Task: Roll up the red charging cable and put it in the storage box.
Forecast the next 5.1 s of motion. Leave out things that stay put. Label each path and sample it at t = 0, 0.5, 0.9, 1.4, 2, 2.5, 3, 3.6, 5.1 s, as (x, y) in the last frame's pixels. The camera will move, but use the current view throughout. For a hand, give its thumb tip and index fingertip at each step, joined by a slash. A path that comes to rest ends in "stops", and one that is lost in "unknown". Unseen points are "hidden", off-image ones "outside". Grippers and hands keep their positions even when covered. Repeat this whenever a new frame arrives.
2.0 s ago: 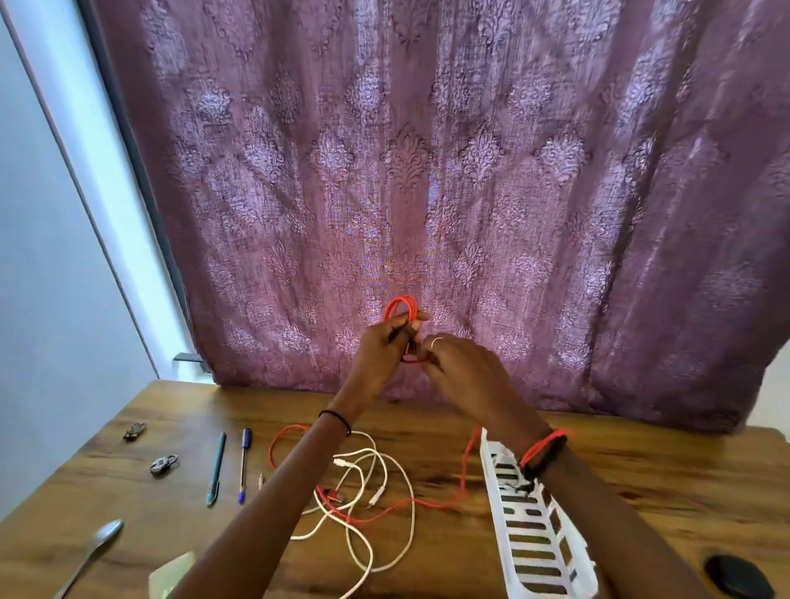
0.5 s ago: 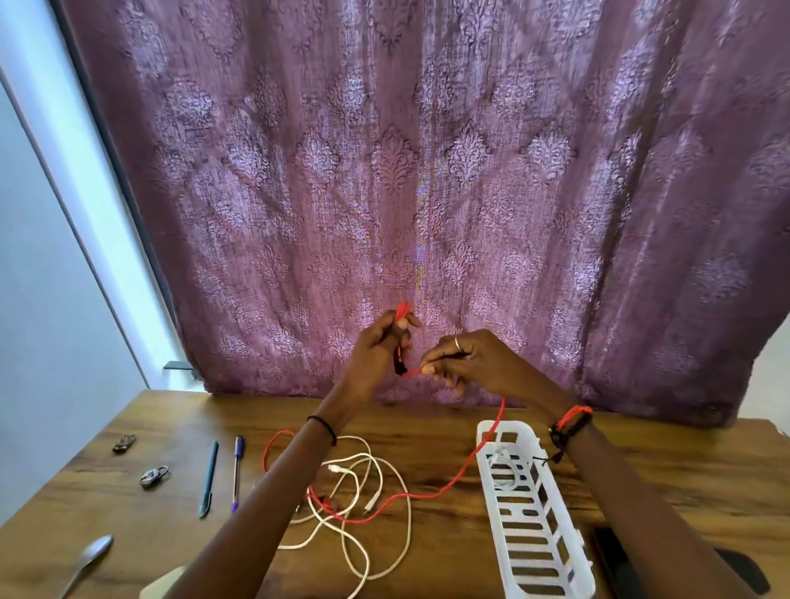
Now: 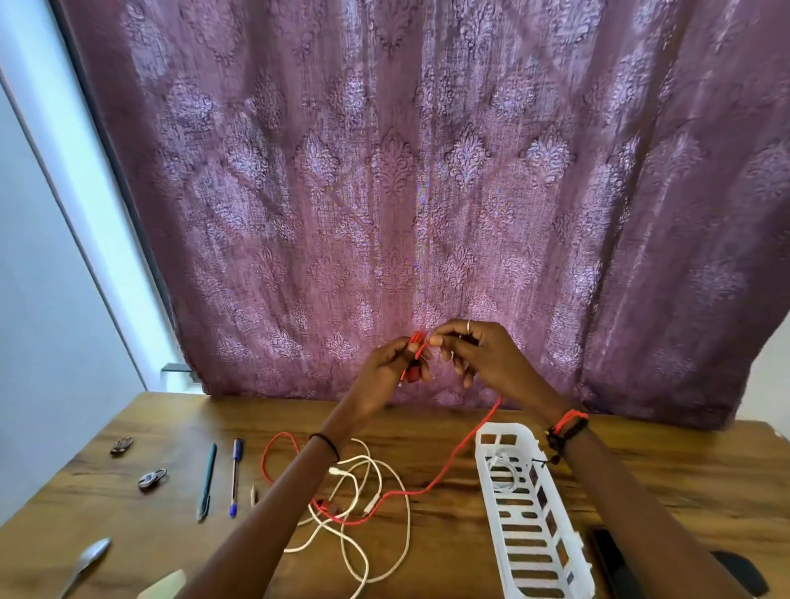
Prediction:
red charging cable: (416, 353) (416, 352) (408, 356) (389, 349) (381, 314) (379, 337) (396, 339) (372, 308) (373, 321)
left hand: (413, 346)/(428, 354) (414, 337)/(429, 354) (397, 338)/(413, 350) (373, 331)/(395, 321) (396, 313)/(410, 300) (387, 337)/(393, 337) (392, 342)/(402, 352) (357, 287)/(372, 286) (376, 296)/(392, 320)
right hand: (435, 341)/(427, 340) (428, 331)/(426, 331) (426, 338)/(415, 333) (422, 385)/(413, 384) (394, 389)/(386, 388) (389, 355)/(383, 349) (420, 323)/(418, 314) (407, 317)/(399, 318) (393, 290)/(394, 283)

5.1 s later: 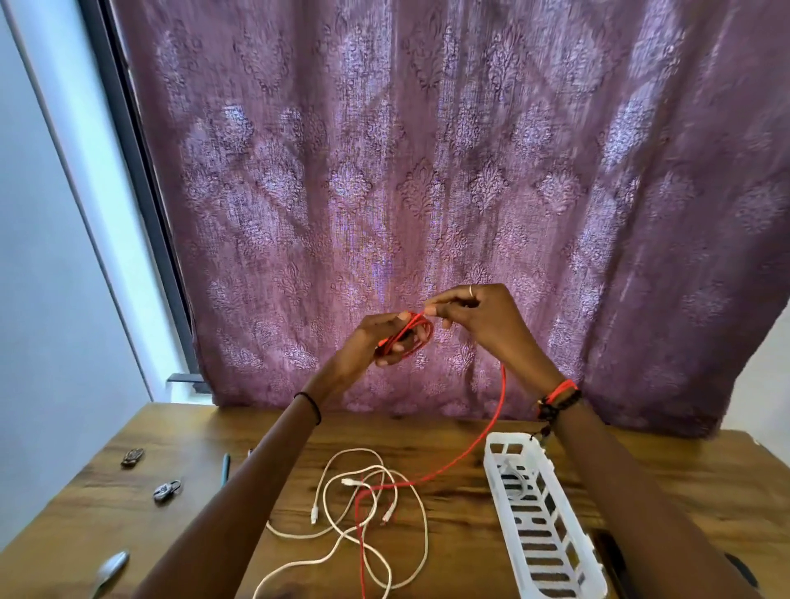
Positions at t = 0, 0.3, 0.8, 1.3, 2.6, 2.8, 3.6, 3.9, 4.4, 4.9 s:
red charging cable: (409, 336) (405, 314) (384, 284) (394, 277) (431, 344) (436, 346) (419, 337) (414, 338) stops
left hand: (411, 312)/(428, 335) (394, 292)/(428, 293) (369, 269)/(395, 258) (413, 284)/(417, 296) (434, 332)/(454, 336) (427, 327)/(436, 341) (409, 316)/(415, 326) (406, 317)/(410, 325) (407, 322)/(418, 331) (410, 321)/(426, 321)
right hand: (428, 308)/(427, 301) (431, 285)/(425, 285) (418, 313)/(409, 322) (410, 342)/(413, 355) (459, 310)/(459, 301) (455, 310)/(453, 305) (425, 337)/(410, 333) (427, 345)/(416, 332) (428, 346)/(426, 327) (424, 332)/(434, 323)

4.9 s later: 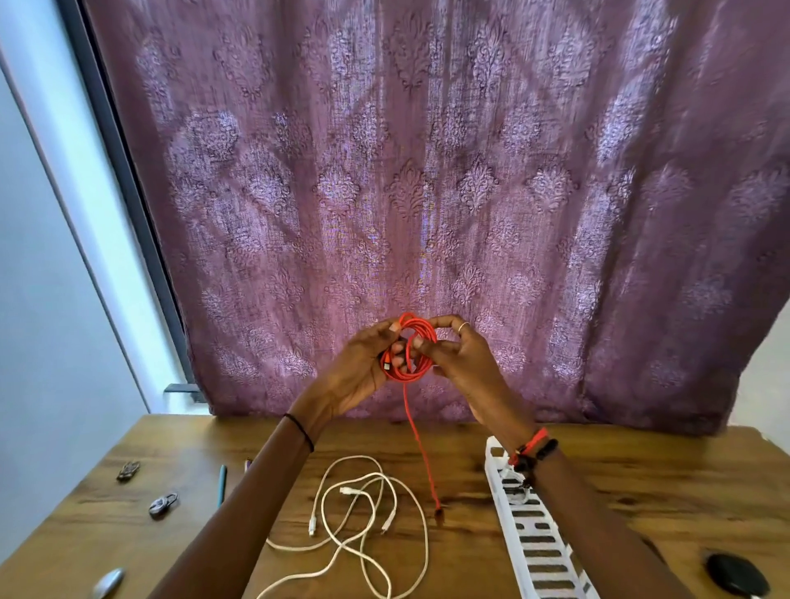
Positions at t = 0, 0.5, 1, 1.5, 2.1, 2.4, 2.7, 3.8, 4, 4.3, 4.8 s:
red charging cable: (409, 348) (407, 360) (413, 369) (427, 370) (407, 366) (409, 356) (418, 353) (426, 366) (421, 372) (417, 382) (421, 373)
left hand: (401, 326)/(416, 326) (402, 336)/(423, 340) (404, 342)/(418, 352) (413, 350)/(421, 352) (388, 352)/(402, 350) (387, 339)/(397, 344) (394, 340)/(407, 340) (421, 356)/(434, 355) (416, 364)/(426, 365) (398, 377)/(397, 381) (403, 369)/(405, 373)
right hand: (414, 337)/(425, 327) (412, 357)/(402, 345) (434, 361)/(429, 356) (445, 360)/(447, 346) (457, 367)/(463, 369) (454, 352)/(454, 354) (446, 342)/(443, 350) (431, 360)/(428, 373) (425, 371)/(418, 377) (422, 380)/(421, 376) (426, 382)/(425, 379)

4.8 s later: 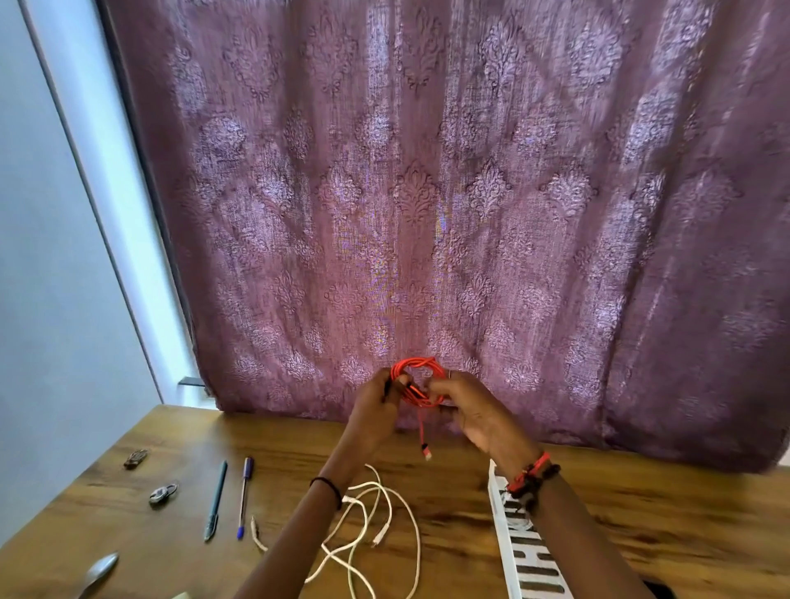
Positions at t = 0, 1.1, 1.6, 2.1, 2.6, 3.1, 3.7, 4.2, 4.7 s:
red charging cable: (418, 382) (400, 386) (400, 392) (400, 385) (411, 401) (408, 405) (409, 406) (408, 412) (408, 418)
left hand: (401, 377)/(404, 381) (389, 390)/(397, 393) (387, 397)/(395, 409) (391, 395)/(402, 400) (403, 411)/(415, 415) (400, 413)/(417, 419) (408, 422)/(419, 424) (403, 424)/(412, 422) (408, 432)/(417, 436)
right hand: (422, 391)/(421, 388) (428, 378)/(426, 384) (436, 380)/(441, 380) (451, 378)/(445, 377) (423, 387)/(422, 401) (409, 406)/(401, 405) (426, 407)/(436, 395) (421, 411)/(420, 396) (422, 403)/(426, 405)

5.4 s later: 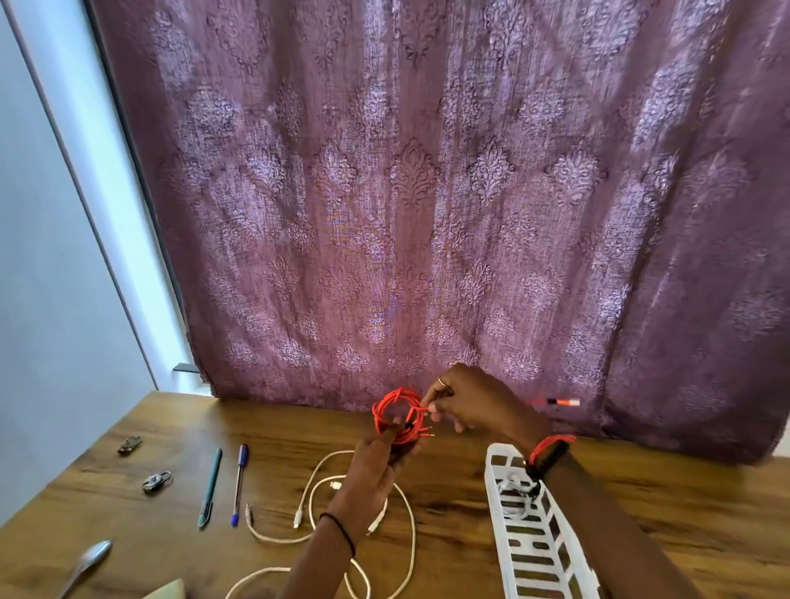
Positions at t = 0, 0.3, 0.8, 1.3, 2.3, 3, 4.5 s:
red charging cable: (400, 415) (398, 414) (398, 413) (405, 407) (427, 415) (426, 402) (426, 394)
left hand: (403, 428)/(411, 428) (411, 428)/(424, 423) (413, 424)/(433, 431) (427, 423)/(444, 419) (420, 399)/(420, 395) (413, 384)/(420, 366) (416, 383)/(423, 360)
right hand: (433, 405)/(424, 410) (426, 406)/(424, 409) (414, 414)/(426, 415) (420, 408)/(429, 391) (430, 406)/(423, 382) (438, 388)/(440, 380) (446, 388)/(435, 382)

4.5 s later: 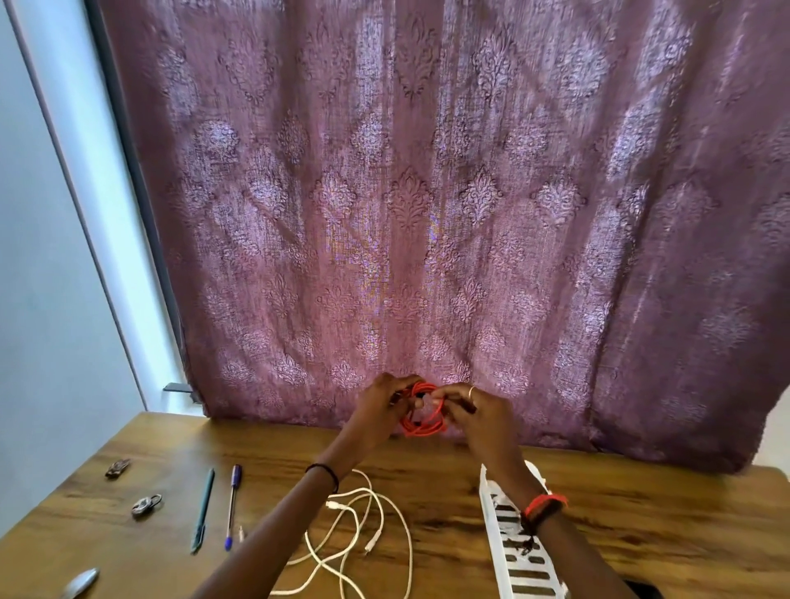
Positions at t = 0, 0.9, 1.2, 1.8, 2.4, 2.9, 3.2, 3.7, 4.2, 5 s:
red charging cable: (422, 409) (430, 410) (431, 406) (433, 409) (440, 410) (437, 412) (443, 412) (449, 414) (444, 421) (427, 415)
left hand: (413, 398)/(418, 375) (427, 401)/(430, 383) (424, 397)/(426, 381) (427, 404)/(428, 389) (429, 407)/(429, 385) (419, 422)/(421, 399) (434, 415)/(435, 407) (447, 417)/(454, 411) (445, 416)/(442, 402) (425, 411)/(421, 395)
right hand: (442, 402)/(431, 396) (461, 403)/(447, 396) (472, 402)/(471, 399) (436, 404)/(436, 419) (448, 399)/(445, 399) (445, 406)/(454, 397) (449, 402)/(460, 397) (463, 401)/(459, 391) (433, 424)/(447, 400) (453, 422)/(455, 420)

